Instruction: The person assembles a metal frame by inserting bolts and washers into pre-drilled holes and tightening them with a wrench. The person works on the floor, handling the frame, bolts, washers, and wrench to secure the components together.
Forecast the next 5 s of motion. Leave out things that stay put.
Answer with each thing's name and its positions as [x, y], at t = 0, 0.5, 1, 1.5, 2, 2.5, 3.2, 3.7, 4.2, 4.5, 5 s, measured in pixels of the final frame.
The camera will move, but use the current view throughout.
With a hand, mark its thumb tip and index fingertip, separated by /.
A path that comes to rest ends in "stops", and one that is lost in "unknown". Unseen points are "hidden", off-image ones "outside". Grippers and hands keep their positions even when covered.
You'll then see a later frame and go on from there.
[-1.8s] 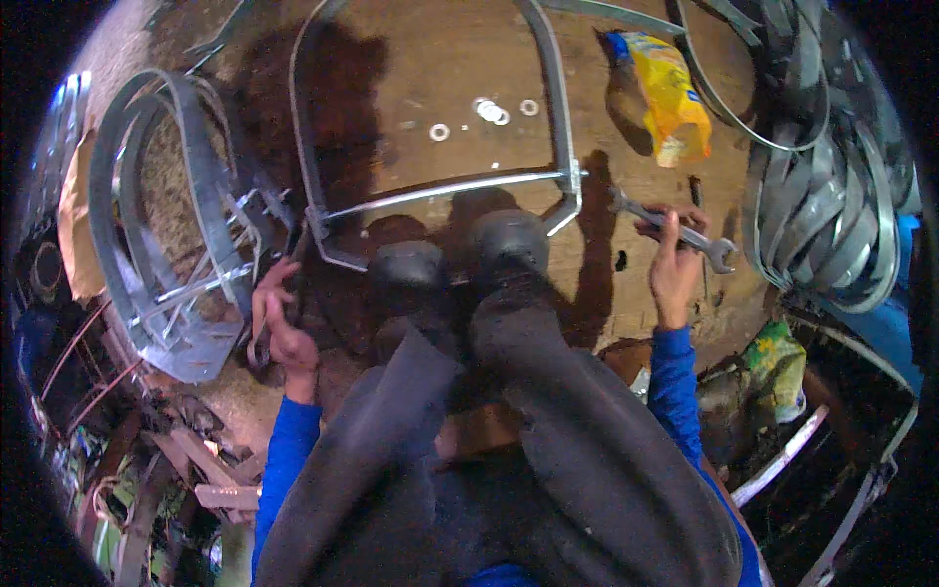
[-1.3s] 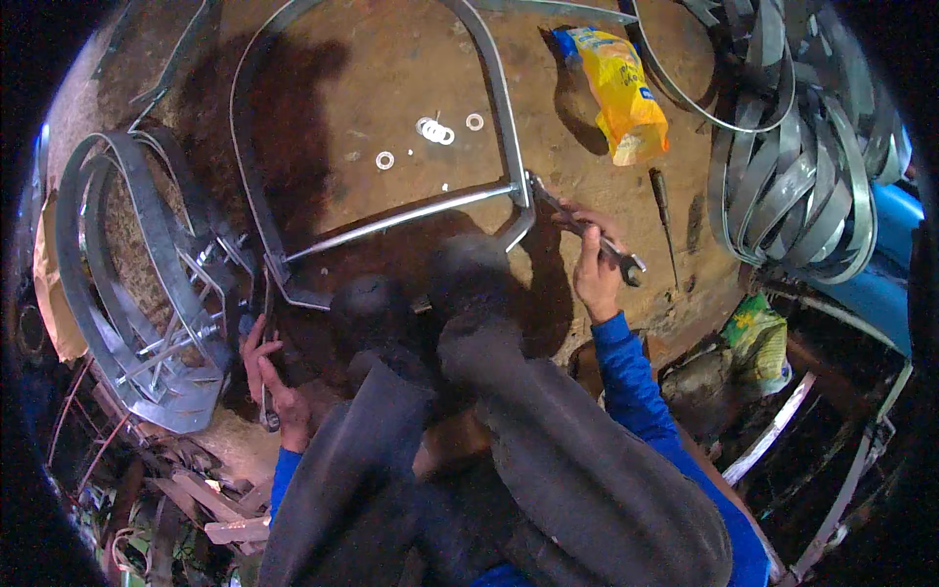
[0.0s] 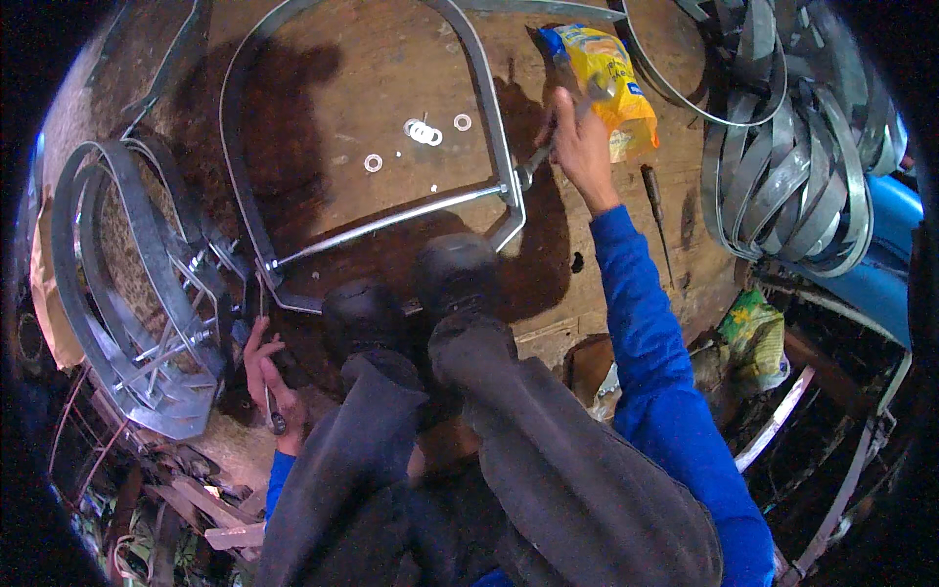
ring-ended wrench: [266, 352] [270, 352] [257, 348] [211, 249] [214, 263] [293, 339] [250, 372] [176, 227] [218, 202] [228, 205] [200, 306]
open-ended wrench: [565, 129] [584, 160] [607, 202] [593, 229] [575, 234] [542, 110] [595, 118] [570, 242] [551, 258] [547, 255] [563, 249]
left hand: [259, 364]/[279, 347] [273, 358]/[287, 346] [254, 352]/[267, 351] [207, 213]/[223, 226] [203, 228]/[238, 243] [311, 358]/[304, 338] [258, 382]/[255, 376] [188, 210]/[195, 203] [218, 170]/[213, 188] [225, 172]/[220, 190] [208, 280]/[221, 303]
right hand: [558, 92]/[549, 119] [592, 128]/[571, 147] [627, 180]/[601, 186] [614, 223]/[588, 217] [579, 229]/[564, 214] [529, 71]/[537, 89] [606, 68]/[576, 90] [586, 248]/[565, 233] [549, 271]/[543, 255] [546, 270]/[537, 254] [577, 258]/[556, 245]

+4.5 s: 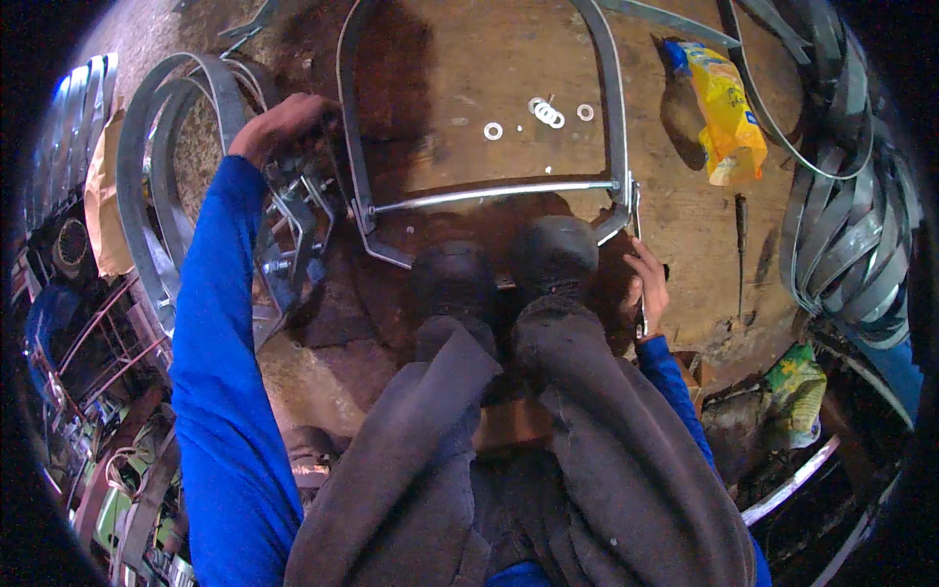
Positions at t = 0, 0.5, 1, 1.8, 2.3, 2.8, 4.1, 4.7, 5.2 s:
ring-ended wrench: [329, 144] [287, 233] [323, 277] [306, 302] [344, 289] [349, 292] [314, 193] [334, 134] [332, 129]
open-ended wrench: [640, 260] [659, 256] [672, 234] [677, 154] [692, 158] [645, 115] [626, 114] [653, 241] [689, 193]
left hand: [332, 111]/[323, 129] [303, 208]/[310, 236] [321, 277]/[322, 284] [298, 309]/[309, 318] [348, 290]/[345, 298] [355, 302]/[355, 299] [323, 166]/[323, 200] [347, 98]/[326, 122] [344, 101]/[325, 124]
right hand: [638, 274]/[630, 257] [672, 267]/[651, 251] [675, 218]/[658, 217] [675, 114]/[660, 136] [699, 113]/[679, 133] [632, 71]/[636, 116] [611, 77]/[622, 109] [647, 226]/[635, 215] [687, 170]/[668, 176]

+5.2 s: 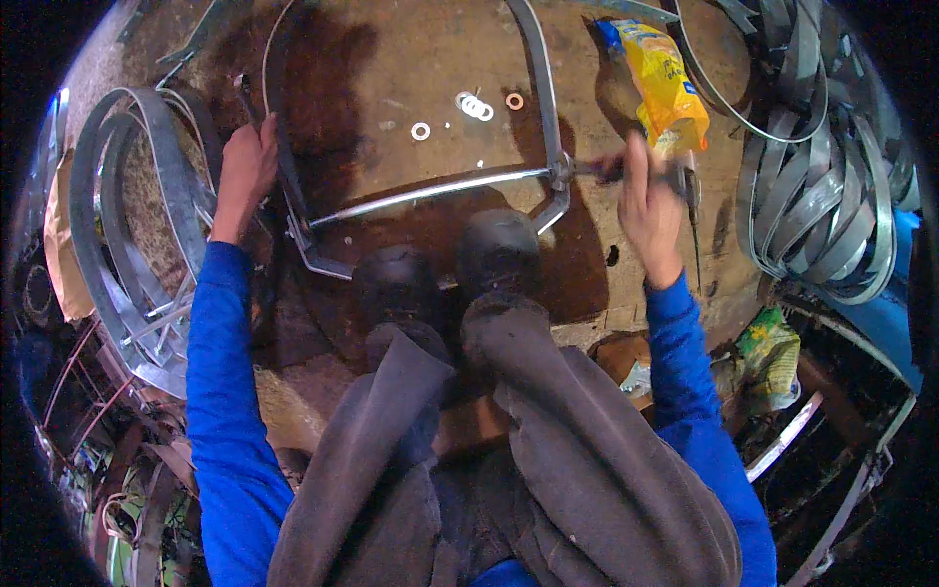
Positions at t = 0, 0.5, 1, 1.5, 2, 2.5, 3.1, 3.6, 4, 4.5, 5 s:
ring-ended wrench: [264, 147] [264, 146] [268, 144] [265, 148] [270, 154] [251, 205] [312, 314] [312, 326] [316, 312] [281, 163] [265, 292]
open-ended wrench: [628, 170] [564, 92] [523, 94] [607, 209] stops
left hand: [273, 117]/[258, 142] [272, 114]/[260, 139] [273, 114]/[261, 135] [272, 119]/[264, 137] [276, 123]/[272, 146] [257, 179]/[258, 186] [319, 327]/[318, 315] [322, 338]/[324, 329] [326, 323]/[326, 320] [278, 113]/[261, 152] [267, 276]/[279, 281]
right hand: [623, 146]/[605, 155] [544, 56]/[541, 71] [500, 74]/[524, 89] [605, 192]/[583, 189] [613, 191]/[586, 193] [613, 188]/[587, 191] [612, 188]/[589, 196] [614, 190]/[589, 192] [612, 190]/[587, 183] stops

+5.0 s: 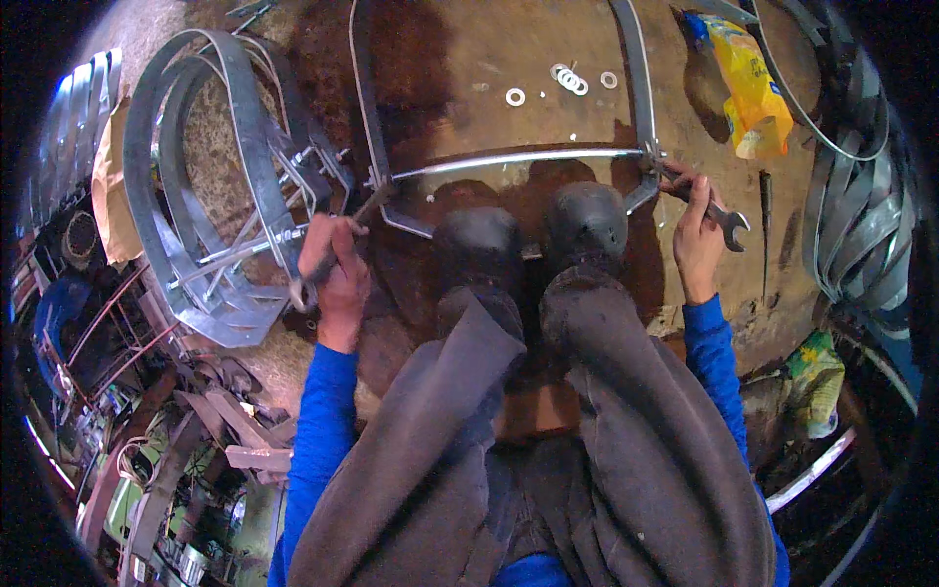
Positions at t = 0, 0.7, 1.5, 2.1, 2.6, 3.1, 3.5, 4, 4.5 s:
ring-ended wrench: [339, 241] [363, 94] [359, 91] [345, 102] [348, 101] [335, 101] [337, 104] [341, 103] [311, 105]
open-ended wrench: [698, 198] [699, 197] [690, 125] [676, 251] [649, 73] [600, 67] [636, 76] [658, 251] [661, 236]
left hand: [344, 223]/[354, 232] [369, 58]/[354, 78] [365, 61]/[351, 81] [354, 65]/[335, 87] [354, 61]/[340, 82] [344, 67]/[330, 84] [350, 64]/[334, 86] [350, 65]/[337, 80] [322, 60]/[323, 88]
right hand: [702, 179]/[673, 171] [702, 179]/[674, 172] [668, 103]/[662, 100] [675, 234]/[663, 234] [632, 44]/[643, 79] [588, 51]/[591, 60] [627, 54]/[631, 77] [651, 239]/[647, 233] [664, 238]/[649, 226]

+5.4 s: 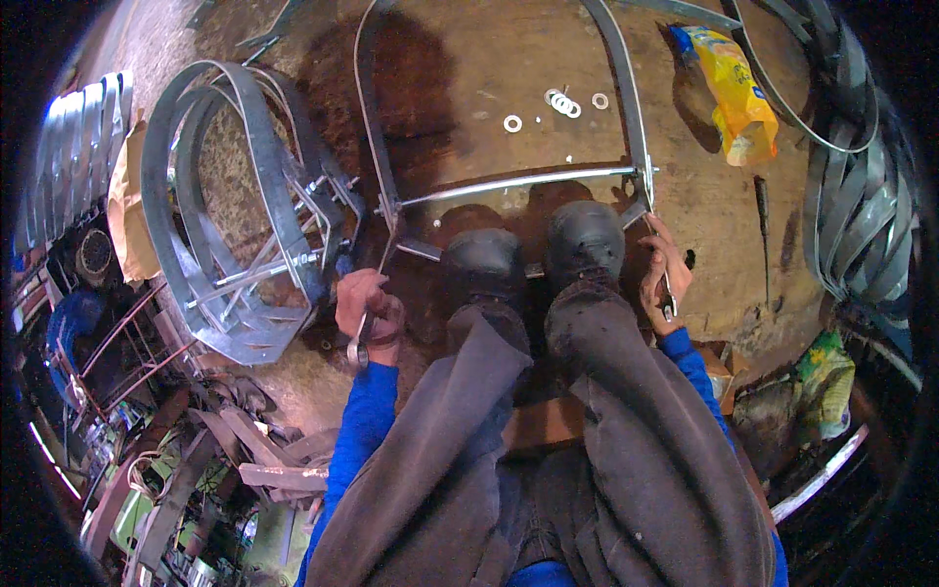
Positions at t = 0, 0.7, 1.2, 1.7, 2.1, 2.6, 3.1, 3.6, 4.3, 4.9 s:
ring-ended wrench: [374, 286] [366, 278] [343, 199] [292, 137] [326, 126] [350, 123] [347, 127] [328, 157] [356, 278] [357, 280]
open-ended wrench: [657, 242] [658, 241] [661, 245] [694, 255] [714, 201] [713, 178] [699, 164] [686, 119] [682, 96] [667, 241]
left hand: [378, 280]/[382, 278] [366, 264]/[372, 267] [349, 169]/[354, 177] [322, 112]/[315, 123] [335, 94]/[321, 116] [359, 88]/[344, 113] [353, 96]/[339, 116] [330, 130]/[334, 155] [353, 277]/[364, 274] [356, 276]/[361, 272]
right hand: [661, 248]/[650, 241] [662, 248]/[650, 240] [662, 248]/[651, 240] [709, 257]/[682, 245] [721, 181]/[698, 193] [711, 157]/[691, 167] [693, 134]/[682, 155] [675, 92]/[676, 125] [675, 51]/[679, 85] [675, 234]/[660, 232]

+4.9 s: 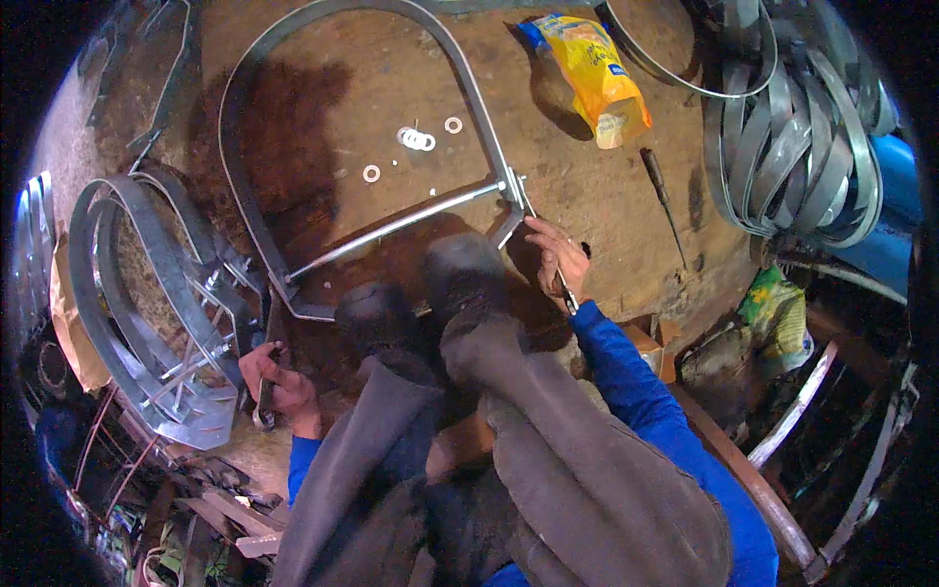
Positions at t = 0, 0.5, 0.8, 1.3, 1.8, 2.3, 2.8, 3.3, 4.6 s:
ring-ended wrench: [268, 360] [268, 361] [270, 358] [269, 360] [267, 363] [273, 364] [304, 358] [299, 359] [315, 360]
open-ended wrench: [546, 245] [502, 111] [521, 95] [575, 191] [567, 160] [528, 102] [536, 97] [515, 107] [494, 109]
left hand: [264, 358]/[271, 349] [262, 360]/[274, 350] [264, 355]/[276, 348] [264, 353]/[275, 350] [264, 353]/[276, 350] [270, 354]/[283, 350] [314, 371]/[315, 360] [309, 366]/[309, 361] [328, 364]/[326, 368]
right hand: [553, 237]/[538, 238] [492, 67]/[510, 95] [496, 55]/[513, 85] [585, 171]/[565, 183] [557, 129]/[550, 150] [507, 65]/[525, 95] [514, 70]/[526, 90] [493, 68]/[504, 84] [467, 64]/[484, 71]

